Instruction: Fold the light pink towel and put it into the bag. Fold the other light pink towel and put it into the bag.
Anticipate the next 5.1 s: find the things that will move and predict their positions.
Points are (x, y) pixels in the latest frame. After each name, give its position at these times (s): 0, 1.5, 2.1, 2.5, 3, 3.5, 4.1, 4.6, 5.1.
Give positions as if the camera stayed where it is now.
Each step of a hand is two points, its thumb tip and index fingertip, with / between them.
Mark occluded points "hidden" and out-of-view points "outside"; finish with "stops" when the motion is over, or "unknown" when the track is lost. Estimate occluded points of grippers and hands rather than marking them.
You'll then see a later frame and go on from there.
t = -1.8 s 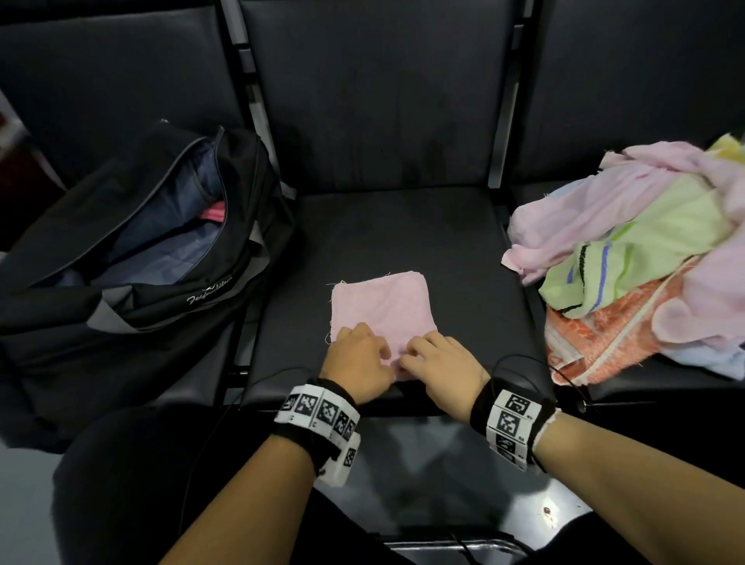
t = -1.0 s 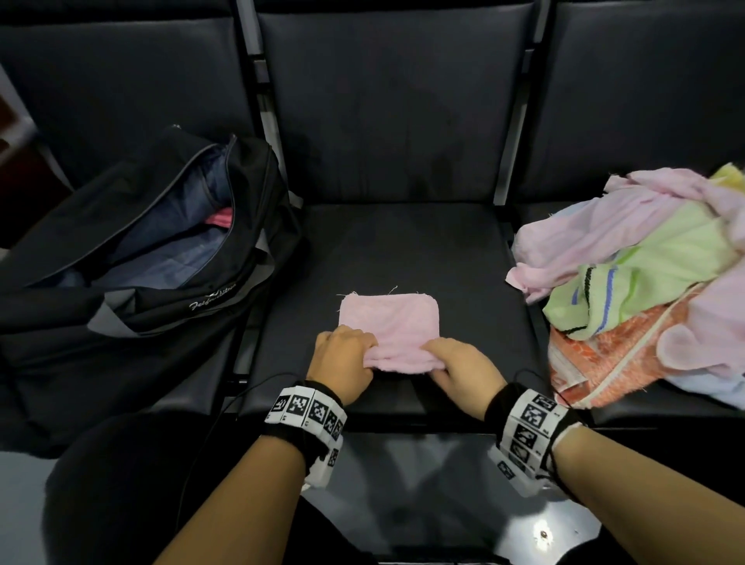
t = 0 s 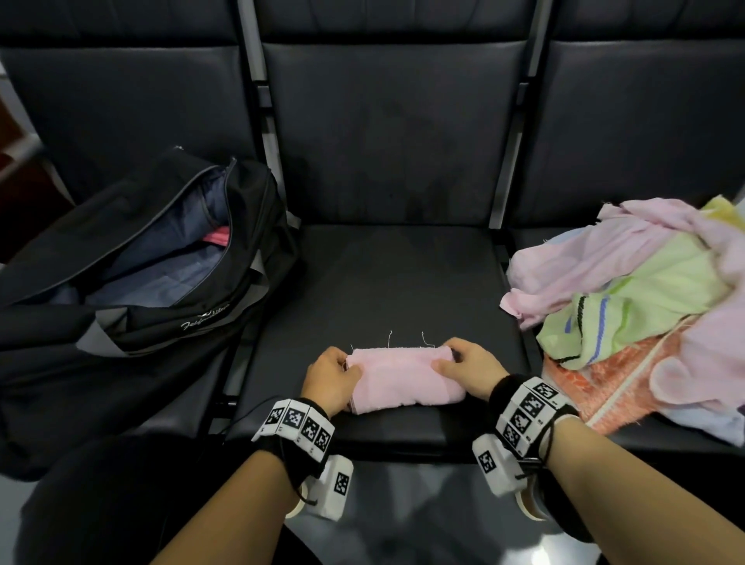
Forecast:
light pink towel: (404, 377) (201, 286) (219, 270) (226, 259) (193, 256) stops
light pink towel: (573, 266) (573, 266) (573, 266) (573, 266) (573, 266) (573, 266) (566, 261) (580, 245) (452, 323)
left hand: (355, 366)/(349, 370) (176, 264)/(187, 267) (195, 255)/(197, 251) (194, 237)/(191, 226) (451, 264)/(463, 255) (580, 322)/(580, 305) (542, 317)/(548, 315) (583, 232)/(610, 232) (489, 211)/(513, 210)
right hand: (432, 364)/(438, 362) (178, 265)/(173, 248) (229, 266)/(215, 264) (231, 247)/(216, 231) (498, 280)/(487, 255) (628, 317)/(619, 287) (642, 333)/(636, 342) (638, 279)/(636, 239) (541, 248)/(526, 240)

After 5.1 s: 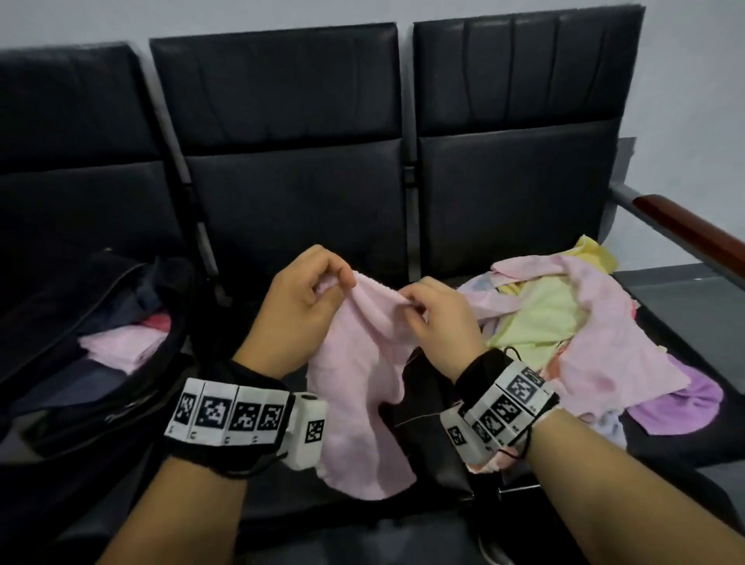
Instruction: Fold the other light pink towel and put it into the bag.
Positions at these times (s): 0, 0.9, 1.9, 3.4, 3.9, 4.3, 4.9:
light pink towel: (359, 379) (300, 406) (369, 371) (349, 432) (341, 436) (338, 445) (333, 436)
left hand: (339, 288)/(350, 287) (188, 438)/(181, 441) (317, 411)/(318, 416) (303, 388)/(316, 364) (311, 397)/(310, 378) (304, 411)/(322, 392) (272, 398)/(297, 380)
right hand: (405, 307)/(392, 302) (390, 345)/(394, 350) (321, 419)/(330, 421) (363, 403)/(327, 404) (308, 398)/(319, 410) (297, 404)/(312, 401) (330, 435)/(334, 431)

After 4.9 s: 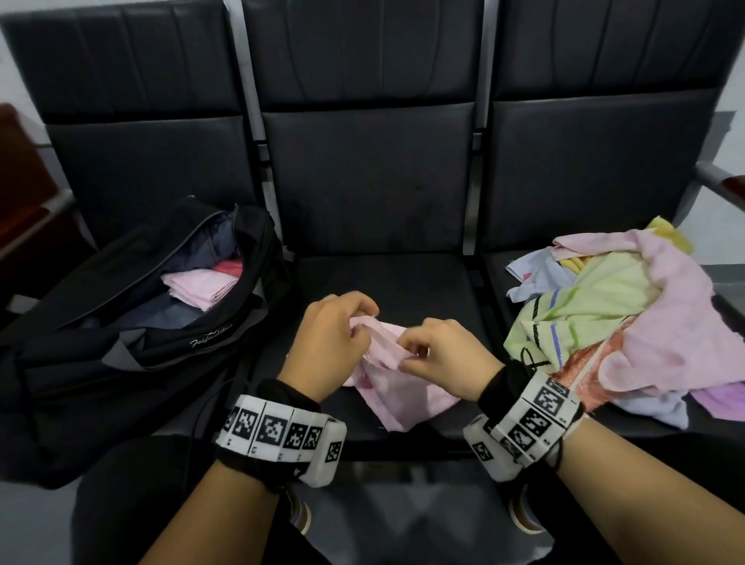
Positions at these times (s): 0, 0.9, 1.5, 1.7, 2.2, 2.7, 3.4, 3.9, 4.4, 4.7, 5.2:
light pink towel: (392, 379) (348, 326) (370, 321) (369, 314) (375, 250) (388, 347) (394, 365) (392, 370) (414, 370) (391, 371) (373, 372)
left hand: (353, 327)/(377, 313) (228, 270)/(242, 254) (220, 269)/(239, 257) (212, 262)/(231, 251) (215, 192)/(233, 180) (269, 341)/(282, 338) (296, 330)/(307, 318) (303, 371)/(306, 359) (329, 384)/(336, 379) (344, 366)/(349, 364) (348, 379)/(349, 359)
right hand: (401, 368)/(405, 365) (474, 275)/(476, 280) (498, 254)/(503, 238) (507, 234)/(510, 236) (504, 159)/(507, 164) (497, 327)/(502, 335) (488, 315)/(484, 313) (468, 356)/(475, 357) (491, 347)/(493, 344) (429, 345)/(423, 328) (390, 365)/(382, 351)

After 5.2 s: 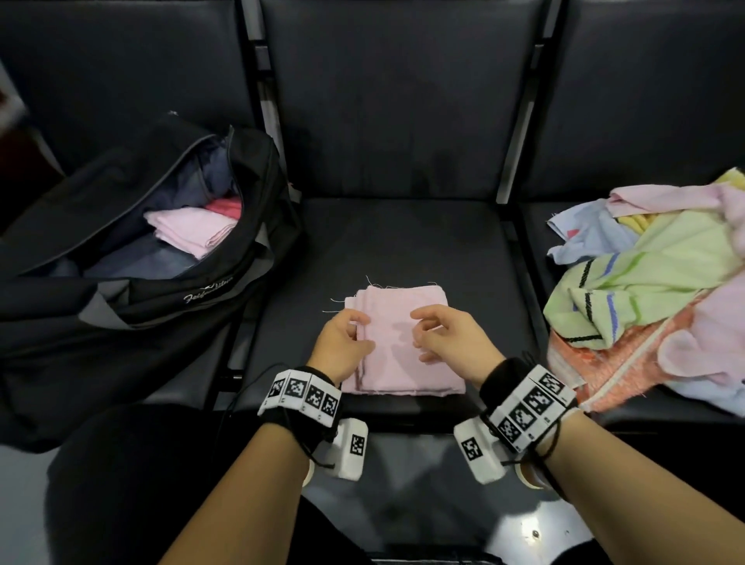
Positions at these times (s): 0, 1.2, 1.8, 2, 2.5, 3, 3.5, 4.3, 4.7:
light pink towel: (398, 340) (397, 330) (404, 325) (413, 335) (413, 355) (419, 346) (402, 320) (202, 227) (170, 226)
left hand: (368, 345)/(369, 323) (377, 363)/(387, 343) (371, 359)/(376, 345) (383, 345)/(380, 337) (385, 342)/(374, 340) (387, 353)/(373, 317) (410, 314)/(410, 283) (183, 211)/(196, 210) (146, 216)/(162, 218)
right hand: (420, 335)/(411, 319) (445, 358)/(424, 345) (445, 345)/(440, 346) (457, 335)/(457, 341) (452, 345)/(460, 337) (449, 327)/(458, 325) (411, 276)/(413, 244) (222, 258)/(229, 239) (175, 226)/(184, 225)

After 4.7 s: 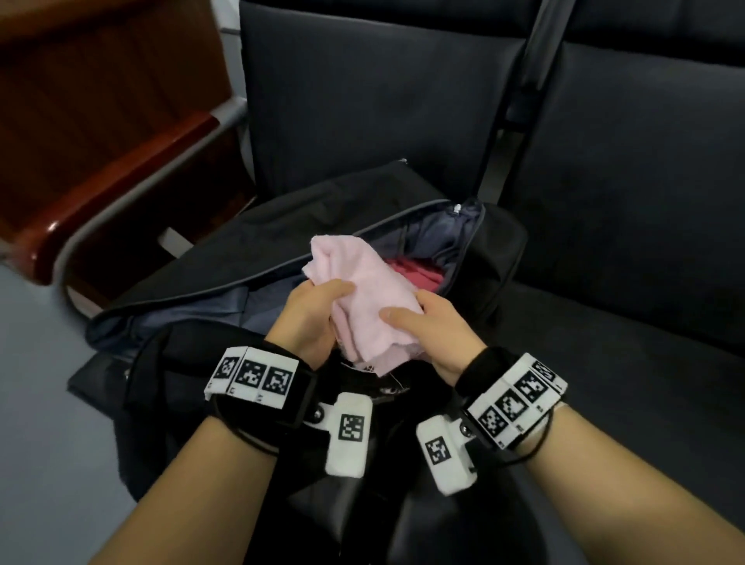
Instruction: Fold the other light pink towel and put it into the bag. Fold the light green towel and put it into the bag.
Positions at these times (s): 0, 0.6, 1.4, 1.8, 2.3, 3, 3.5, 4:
light pink towel: (365, 298) (320, 300) (314, 293) stops
left hand: (350, 287)/(359, 286) (304, 307)/(290, 282) (592, 382)/(620, 370) outside outside outside outside outside
right hand: (380, 312)/(387, 309) (340, 319)/(345, 292) (677, 440)/(659, 406) outside outside unknown

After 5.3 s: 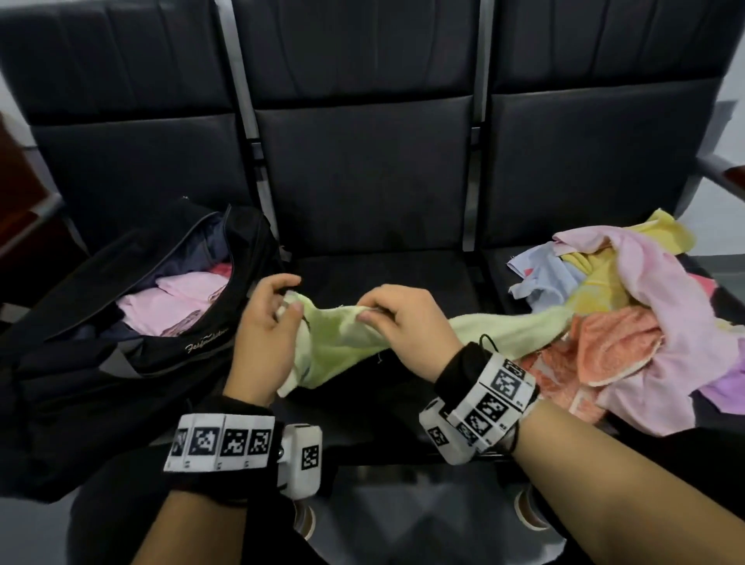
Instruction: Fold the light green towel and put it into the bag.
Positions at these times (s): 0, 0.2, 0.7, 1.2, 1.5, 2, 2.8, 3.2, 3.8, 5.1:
light green striped towel: (349, 335) (376, 360) (366, 344) (373, 356) (390, 343) (408, 383) (405, 390) (386, 371) (342, 335) (360, 312)
left hand: (297, 301)/(303, 282) (350, 332)/(370, 324) (292, 310)/(300, 303) (257, 293)/(260, 286) (353, 273)/(360, 262) (400, 335)/(395, 318) (402, 343)/(407, 327) (342, 306)/(362, 292) (228, 272)/(245, 254) (185, 240)/(205, 218)
right hand: (361, 313)/(358, 316) (361, 334)/(358, 336) (433, 371)/(437, 372) (468, 326)/(460, 318) (431, 301)/(409, 291) (410, 344)/(412, 346) (395, 343)/(409, 346) (420, 390)/(454, 380) (466, 320)/(473, 318) (520, 207)/(524, 202)

